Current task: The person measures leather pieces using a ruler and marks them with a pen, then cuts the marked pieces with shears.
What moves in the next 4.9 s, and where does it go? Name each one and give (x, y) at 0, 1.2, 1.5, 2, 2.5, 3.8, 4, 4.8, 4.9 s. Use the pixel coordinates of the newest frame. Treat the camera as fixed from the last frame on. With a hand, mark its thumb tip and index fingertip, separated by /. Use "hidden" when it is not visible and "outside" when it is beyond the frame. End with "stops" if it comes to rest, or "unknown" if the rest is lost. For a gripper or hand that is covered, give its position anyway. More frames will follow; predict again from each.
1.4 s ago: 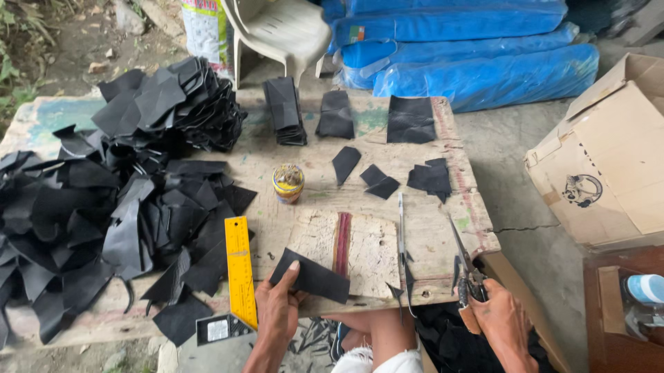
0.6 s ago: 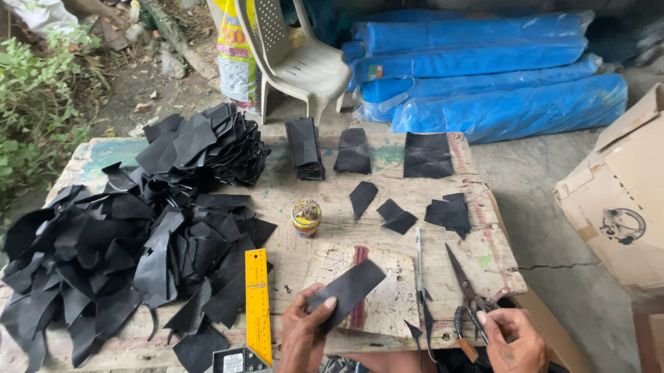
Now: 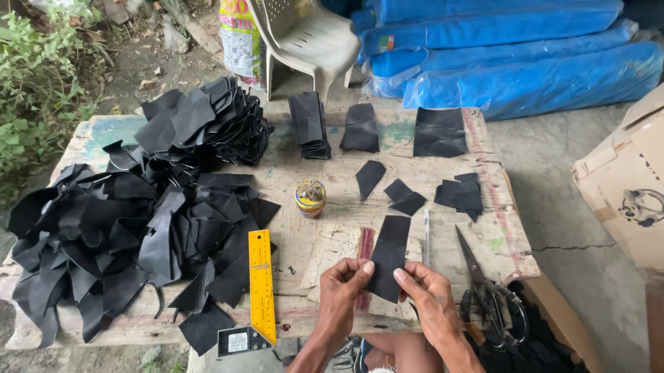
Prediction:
long black leather strip: (388, 257) (310, 111) stops
L-shaped black leather piece: (405, 198) (405, 198) (405, 198) (405, 198) (405, 198) (384, 266) (374, 272) (372, 284) (371, 285)
left hand: (370, 266)/(370, 268) (303, 113)/(298, 113) (303, 117)/(294, 115) (278, 227)/(304, 256) (343, 250)/(359, 256) (361, 254)/(352, 222) (345, 248)/(341, 229) (358, 285)/(354, 278) (357, 285)/(355, 280)
right hand: (399, 274)/(394, 271) (377, 271)/(378, 267) (379, 270)/(378, 266) (377, 289)/(362, 281) (412, 295)/(393, 290) (402, 265)/(403, 254) (398, 294)/(399, 266) (387, 310)/(390, 273) (386, 311)/(386, 276)

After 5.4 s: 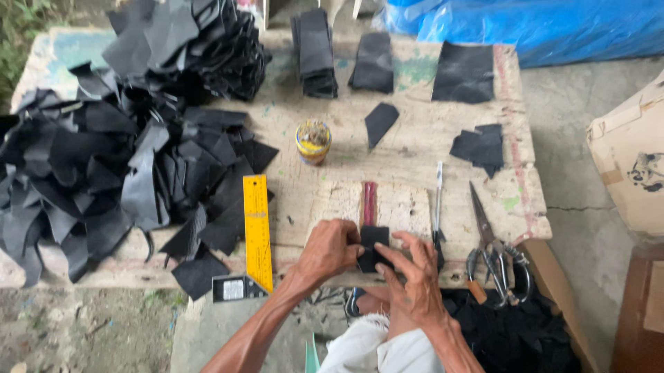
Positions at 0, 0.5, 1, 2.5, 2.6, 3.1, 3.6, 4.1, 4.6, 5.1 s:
pointed black leather piece: (381, 122) (386, 119) (386, 205) (375, 216) stops
left hand: (359, 251)/(354, 242) (390, 132)/(373, 111) (375, 200)/(376, 186) (359, 215)/(358, 199) (358, 214)/(357, 199) (360, 213)/(359, 199) (361, 213)/(360, 200) (361, 213)/(360, 200) (361, 215)/(362, 199) (370, 232)/(368, 203)
right hand: (379, 267)/(379, 245) (381, 267)/(380, 247) (379, 270)/(372, 246) (377, 270)/(373, 246) (378, 269)/(373, 246) (379, 270)/(373, 246) (379, 269)/(374, 246) (379, 269)/(374, 246) (379, 269)/(375, 245) (394, 261)/(402, 241)

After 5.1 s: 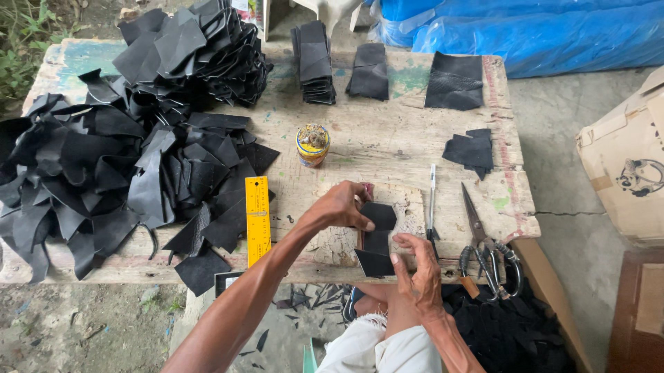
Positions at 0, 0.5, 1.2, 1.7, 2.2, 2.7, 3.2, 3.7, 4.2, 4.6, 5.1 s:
L-shaped black leather piece: (375, 254) (381, 234) (412, 258) (417, 256) (416, 258) (419, 261) (415, 264) (412, 263) (408, 279) (407, 280) (402, 283)
pointed black leather piece: (377, 217) (344, 218) (367, 255) (368, 257) (372, 261) (370, 259) (369, 261) (368, 262) (370, 268) (365, 266) (362, 271)
left hand: (370, 228)/(367, 202) (350, 237)/(333, 199) (376, 268)/(375, 231) (377, 271)/(375, 228) (378, 274)/(379, 232) (378, 273)/(378, 232) (376, 264)/(375, 233) (377, 265)/(375, 234) (379, 276)/(380, 241) (376, 279)/(373, 240) (368, 269)/(367, 240)
right hand: (393, 254)/(400, 236) (422, 261)/(427, 248) (397, 270)/(400, 245) (402, 265)/(405, 242) (407, 269)/(407, 245) (397, 269)/(402, 244) (393, 271)/(399, 247) (390, 270)/(395, 247) (408, 267)/(418, 235) (394, 268)/(393, 251) (389, 272)/(388, 255)

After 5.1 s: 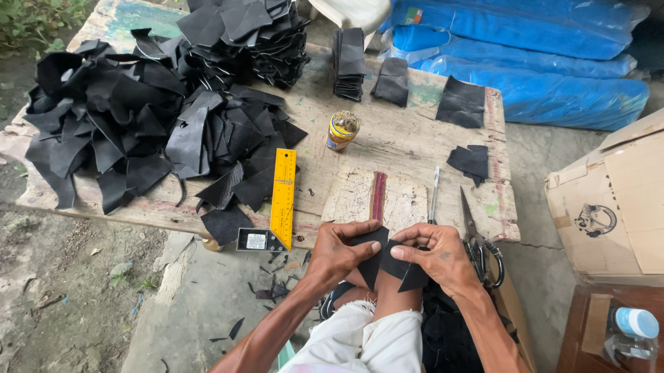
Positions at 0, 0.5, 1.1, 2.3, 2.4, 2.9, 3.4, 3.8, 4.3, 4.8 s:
L-shaped black leather piece: (405, 265) (402, 268) (401, 271) (399, 273) (399, 273) (399, 275) (399, 276) (398, 276) stops
left hand: (378, 247)/(379, 224) (378, 248)/(379, 225) (376, 249)/(375, 232) (376, 250)/(378, 234) (376, 249)/(376, 233) (377, 249)/(377, 236) (376, 249)/(376, 236) (377, 250)/(377, 237) (375, 251)/(375, 236) (381, 252)/(379, 241)

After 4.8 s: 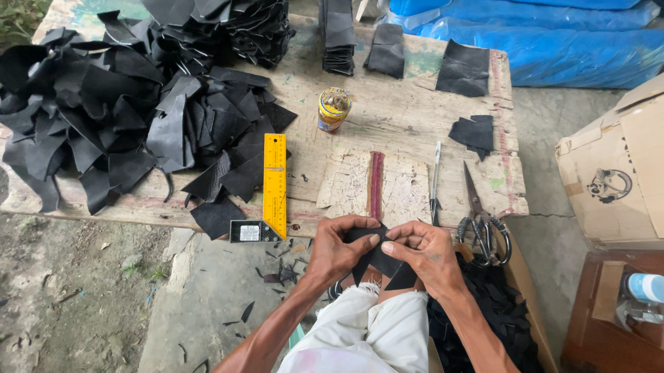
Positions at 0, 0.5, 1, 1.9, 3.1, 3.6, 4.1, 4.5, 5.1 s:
L-shaped black leather piece: (394, 265) (370, 316) (379, 300) (391, 148) (376, 208) (374, 211) (374, 211) (372, 213) (389, 221)
pointed black leather piece: (363, 247) (357, 281) (372, 258) (391, 117) (391, 172) stops
yellow try square ruler: (275, 184) (275, 184) (275, 184) (275, 184) (275, 184) (273, 183) (273, 186) (322, 186) (372, 215)
left hand: (380, 238)/(378, 226) (365, 290)/(363, 270) (375, 268)/(378, 252) (350, 163)/(350, 156) (374, 182)/(377, 164) (288, 191)/(274, 158) (279, 192)/(270, 167) (317, 191)/(319, 176) (367, 217)/(371, 199)
right hand: (385, 248)/(388, 236) (364, 307)/(366, 305) (374, 287)/(373, 283) (399, 226)/(401, 213) (388, 238)/(398, 215) (386, 237)/(394, 216) (383, 234)/(388, 216) (382, 240)/(388, 219) (388, 242)/(391, 218)

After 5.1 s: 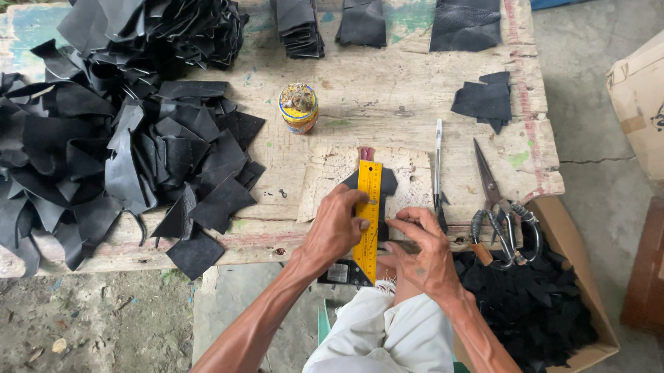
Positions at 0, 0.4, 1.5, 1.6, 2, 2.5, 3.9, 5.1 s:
white ballpoint pen: (438, 159) (438, 159) (440, 156) (461, 148) (482, 192) (437, 198) (428, 197) (425, 258)
right hand: (389, 248)/(390, 222) (391, 247)/(391, 222) (440, 190)/(449, 171) (442, 190)/(450, 170) (432, 187)/(438, 184) (416, 185)/(410, 179) (409, 185)/(404, 175) (407, 240)/(402, 231)

